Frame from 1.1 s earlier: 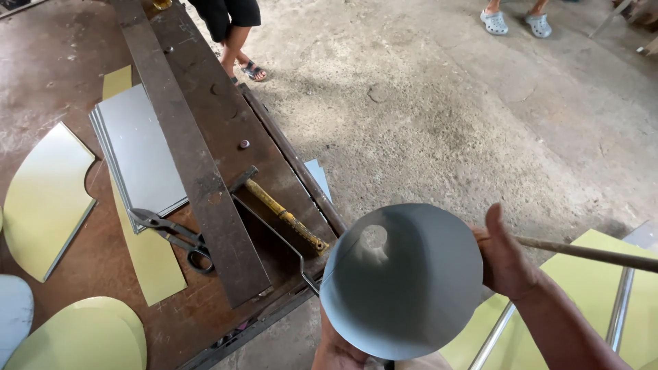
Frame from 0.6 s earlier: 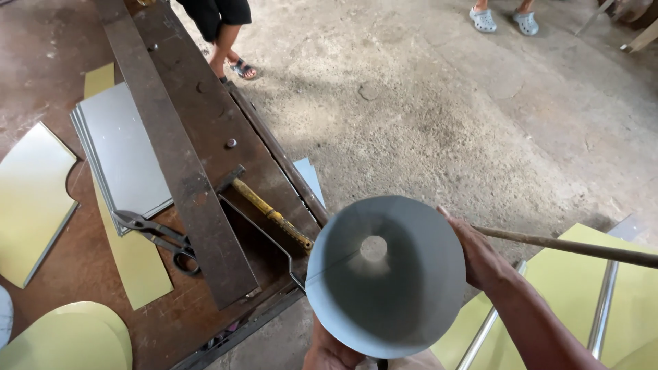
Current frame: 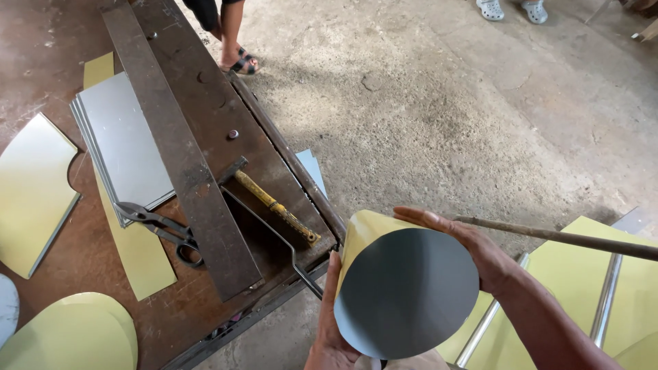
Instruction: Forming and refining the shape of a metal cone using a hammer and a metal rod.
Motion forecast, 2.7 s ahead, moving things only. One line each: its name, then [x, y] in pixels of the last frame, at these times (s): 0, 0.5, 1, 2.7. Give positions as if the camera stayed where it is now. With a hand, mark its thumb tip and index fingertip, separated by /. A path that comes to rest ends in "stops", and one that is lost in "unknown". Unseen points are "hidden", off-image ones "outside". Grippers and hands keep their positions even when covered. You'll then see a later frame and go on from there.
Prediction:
yellow sheet-metal cone with gray interior: [403, 283] [402, 284] [396, 292] [217, 231]
left hand: [332, 257]/[385, 252] [331, 257]/[379, 252] [363, 316]/[333, 230] [137, 224]/[130, 199]
right hand: [434, 214]/[399, 215] [439, 208]/[398, 217] [453, 285]/[402, 252] [304, 202]/[286, 151]

